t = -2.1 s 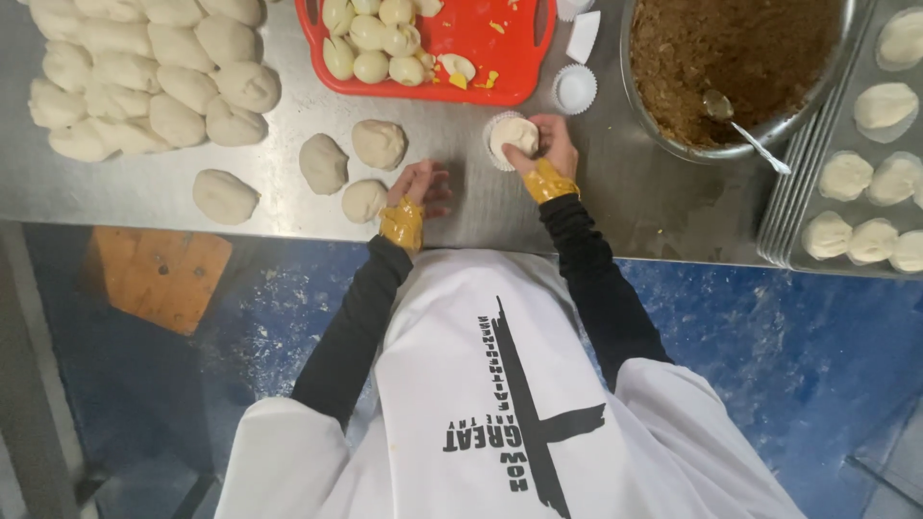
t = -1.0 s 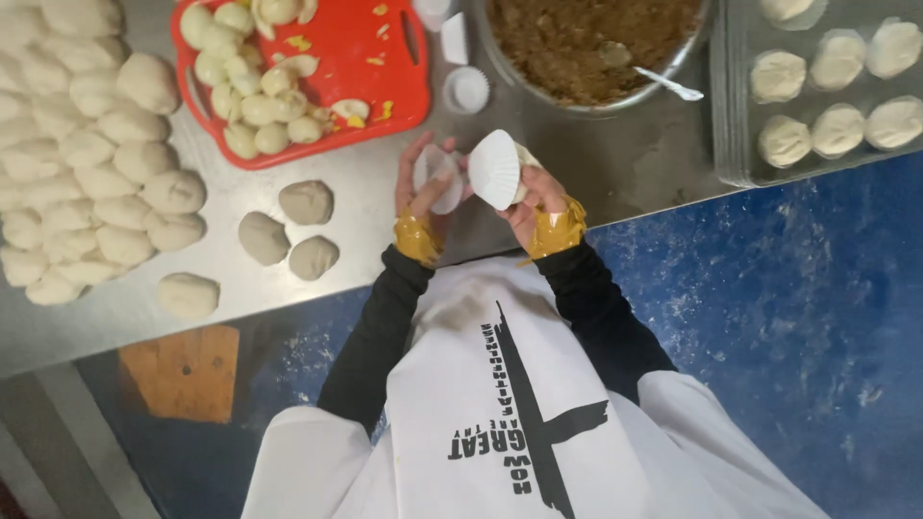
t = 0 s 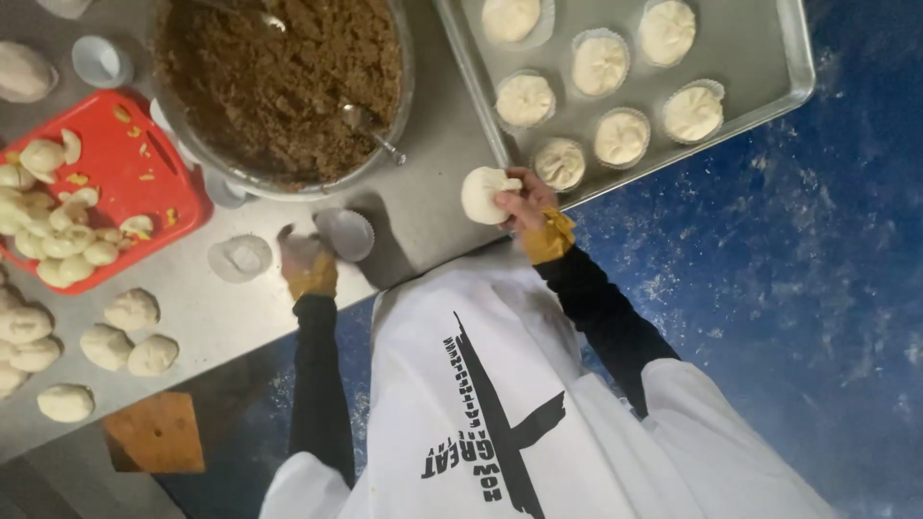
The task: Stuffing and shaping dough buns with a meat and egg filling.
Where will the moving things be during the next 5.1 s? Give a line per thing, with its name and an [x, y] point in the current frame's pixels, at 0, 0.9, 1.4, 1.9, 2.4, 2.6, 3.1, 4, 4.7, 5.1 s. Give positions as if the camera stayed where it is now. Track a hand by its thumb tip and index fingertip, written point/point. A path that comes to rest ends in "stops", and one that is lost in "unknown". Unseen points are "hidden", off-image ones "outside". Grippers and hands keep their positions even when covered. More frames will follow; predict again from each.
pleated dough bun: [487, 195] [722, 189] [703, 63] [617, 14] [619, 23] [626, 38] [620, 76] [606, 85] [620, 75] [611, 70]
pleated dough bun: [598, 65] [598, 65] [598, 65] [598, 65] [591, 93] [615, 52] outside outside stops
single white paper liner: [300, 242] [642, 9] [623, 6] [605, 1] [608, 9] [625, 13] [605, 65] hidden hidden [592, 68]
left hand: [324, 236]/[292, 226] [618, 32]/[642, 3] outside [609, 90]/[615, 53] [572, 107]/[594, 68] [592, 90]/[613, 25] [614, 9]/outside [590, 106]/[623, 56] [593, 105]/[645, 30] [481, 112]/[480, 53]
right hand: [502, 194]/[502, 173] [748, 199]/[745, 182] [705, 79]/[738, 52] [608, 28]/outside [616, 38]/[640, 4] [615, 51]/[648, 28] [620, 93]/[629, 50] [632, 87]/[638, 62] [654, 54]/[655, 41] [624, 70]/[621, 48]

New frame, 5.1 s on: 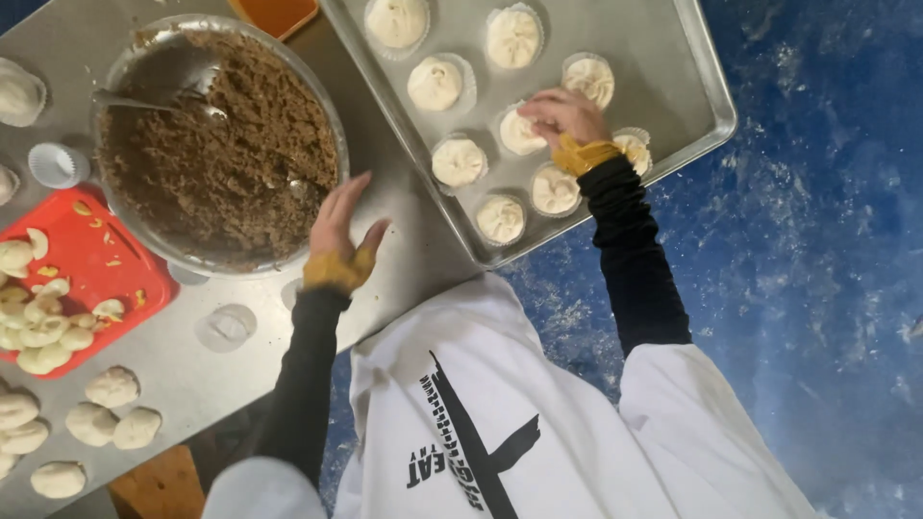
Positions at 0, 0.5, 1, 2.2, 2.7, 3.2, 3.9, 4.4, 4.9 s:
pleated dough bun: [522, 130] [523, 133] [525, 132] [535, 126] [519, 114] [501, 74] stops
pleated dough bun: [512, 37] [512, 37] [512, 37] [512, 42] [494, 29] [494, 29] hidden hidden hidden
thin translucent paper liner: [226, 327] [226, 327] [226, 327] [226, 327] [226, 327] [226, 327] [226, 327] [266, 339] [225, 362]
left hand: [390, 225]/[372, 177] [404, 247]/[394, 214] [530, 131]/[520, 107] [413, 240]/[408, 212] [370, 285]/[358, 262] [340, 323]/[324, 300] [284, 359]/[260, 353] [312, 317]/[302, 312] [146, 432]/[141, 433]
right hand: [532, 128]/[523, 110] [533, 136]/[527, 112] [540, 139]/[533, 110] [508, 72]/[500, 16] [508, 139]/[516, 83] [533, 141]/[538, 111] [367, 351]/[350, 344] [317, 351]/[301, 333] [288, 379]/[275, 369]

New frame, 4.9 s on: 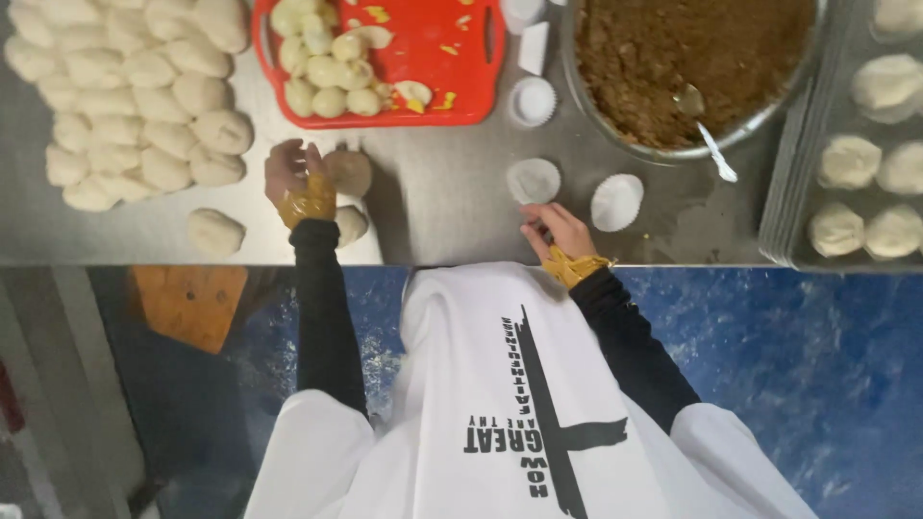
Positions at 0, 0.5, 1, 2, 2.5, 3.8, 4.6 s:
piece of raw dough: [348, 173] [365, 168] [451, 176] [479, 149] [463, 133] [458, 161] [472, 184]
left hand: [317, 147]/[304, 142] [363, 160]/[353, 138] [441, 167]/[458, 154] [429, 129]/[472, 126] [407, 135]/[458, 118] [395, 132]/[455, 128] [357, 126]/[465, 124]
right hand: [527, 225]/[527, 206] [396, 208]/[394, 183] [459, 175]/[473, 136] [437, 249]/[459, 146] [417, 225]/[431, 121] [421, 242]/[441, 131] [472, 186]/[475, 159]

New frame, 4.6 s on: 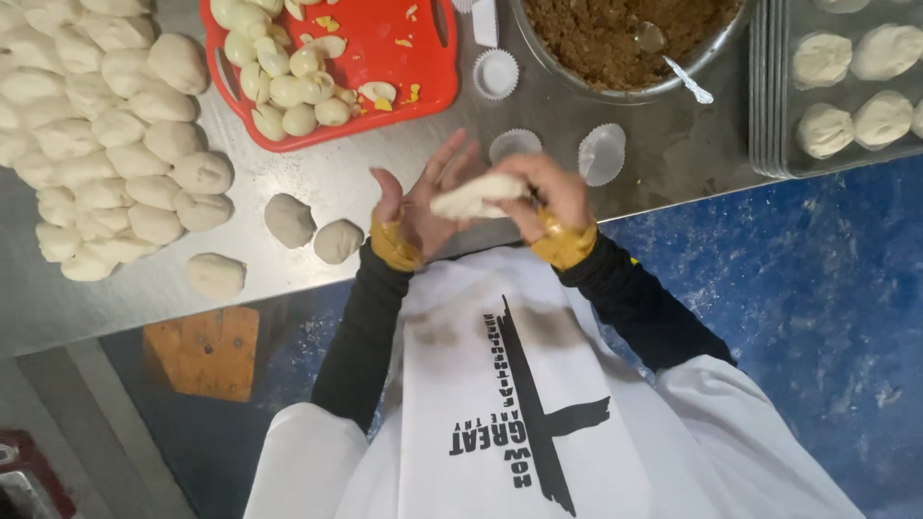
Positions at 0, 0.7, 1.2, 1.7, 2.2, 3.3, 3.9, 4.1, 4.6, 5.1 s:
piece of raw dough: [479, 196] [472, 179] [497, 211] [536, 203] [532, 213] [496, 213] [497, 205] [497, 203] [513, 188] [555, 162]
metal spoon: [669, 62] [669, 62] [669, 62] [669, 62] [669, 62] [704, 54] [663, 50] [662, 58] [667, 82] [671, 100]
left hand: [375, 168]/[471, 142] [464, 188]/[481, 167] [483, 200]/[503, 191] [525, 206]/[535, 191] [515, 211]/[524, 207] [487, 211]/[489, 199] [489, 203]/[488, 188] [491, 203]/[488, 186] [513, 196]/[504, 173] [557, 172]/[548, 145]
right hand: [491, 201]/[491, 175] [474, 246]/[488, 145] [512, 200]/[510, 173] [548, 171]/[547, 154] [608, 137]/[622, 124] [710, 51]/[715, 45] [674, 64]/[671, 53] [672, 75]/[668, 62] [689, 98]/[681, 90] [708, 105]/[688, 96]

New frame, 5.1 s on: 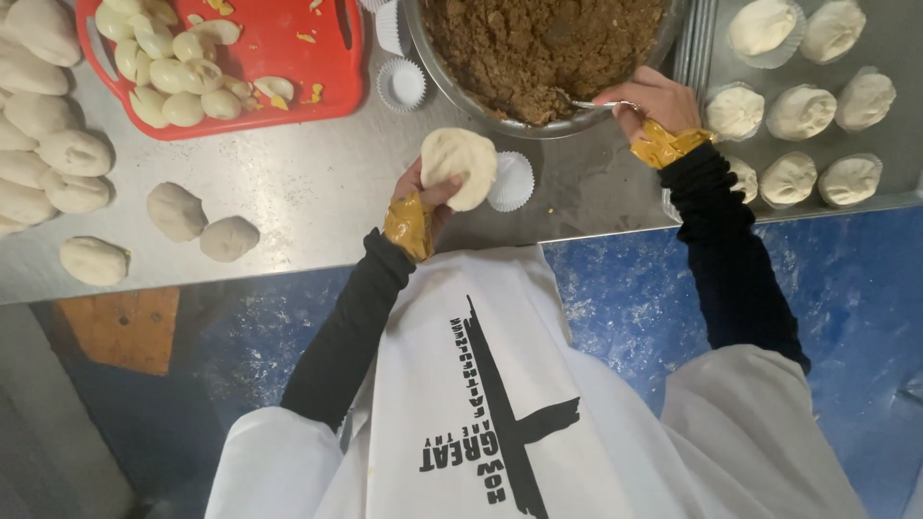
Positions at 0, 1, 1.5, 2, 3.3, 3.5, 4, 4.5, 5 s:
piece of raw dough: [459, 167] [469, 112] [510, 48] [504, 69] [424, 204] [395, 220] [311, 253] [241, 262] [235, 239]
metal spoon: [580, 104] [576, 83] [560, 60] [555, 81] [542, 81] stops
boiled egg wedge: [274, 88] [274, 88] [274, 88] [274, 88] [274, 88] [274, 88] [274, 88] [261, 73] [265, 48]
left hand: [458, 180]/[454, 147] [458, 103]/[462, 83] [489, 31]/[502, 20] [488, 62]/[497, 38] [427, 222]/[422, 169] [406, 238]/[393, 191] [307, 254]/[313, 224] [224, 266]/[233, 235] [206, 244]/[225, 215]
right hand: [623, 107]/[602, 98] [624, 95]/[603, 81] [587, 109]/[586, 82] [577, 133]/[574, 105] [481, 169]/[478, 146] [428, 203]/[422, 186] [330, 228]/[323, 212] [265, 87]/[236, 49] [267, 66]/[258, 46]

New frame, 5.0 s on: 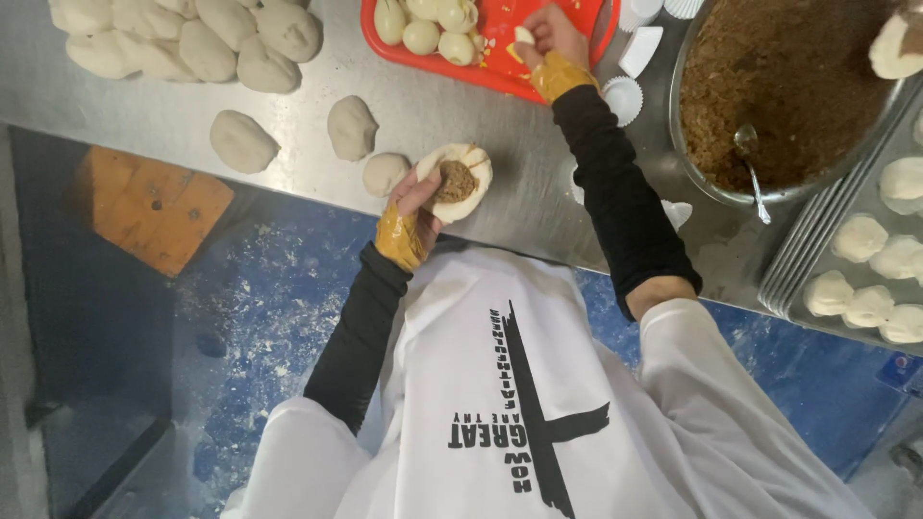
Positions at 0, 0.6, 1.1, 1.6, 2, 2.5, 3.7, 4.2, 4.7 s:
piece of raw dough: [454, 182] [478, 156] [497, 158] [507, 184] [510, 187] [510, 185] [521, 180] [524, 185] [523, 194]
boiled egg wedge: [524, 37] [531, 75] [520, 152] [524, 169] [524, 180] [522, 175] [521, 171] [520, 177] [520, 184]
left hand: [434, 173]/[451, 156] [461, 128]/[484, 129] [495, 146]/[506, 128] [507, 185]/[518, 154] [506, 186]/[521, 156] [507, 182]/[522, 152] [518, 190]/[526, 149] [526, 196]/[533, 154] [530, 203]/[538, 162]
right hand: [516, 52]/[524, 34] [530, 81]/[538, 61] [526, 163]/[524, 144] [537, 173]/[538, 157] [532, 186]/[529, 175] [534, 176]/[533, 163] [545, 200]/[549, 171] [561, 193]/[566, 154] [566, 188]/[562, 163]

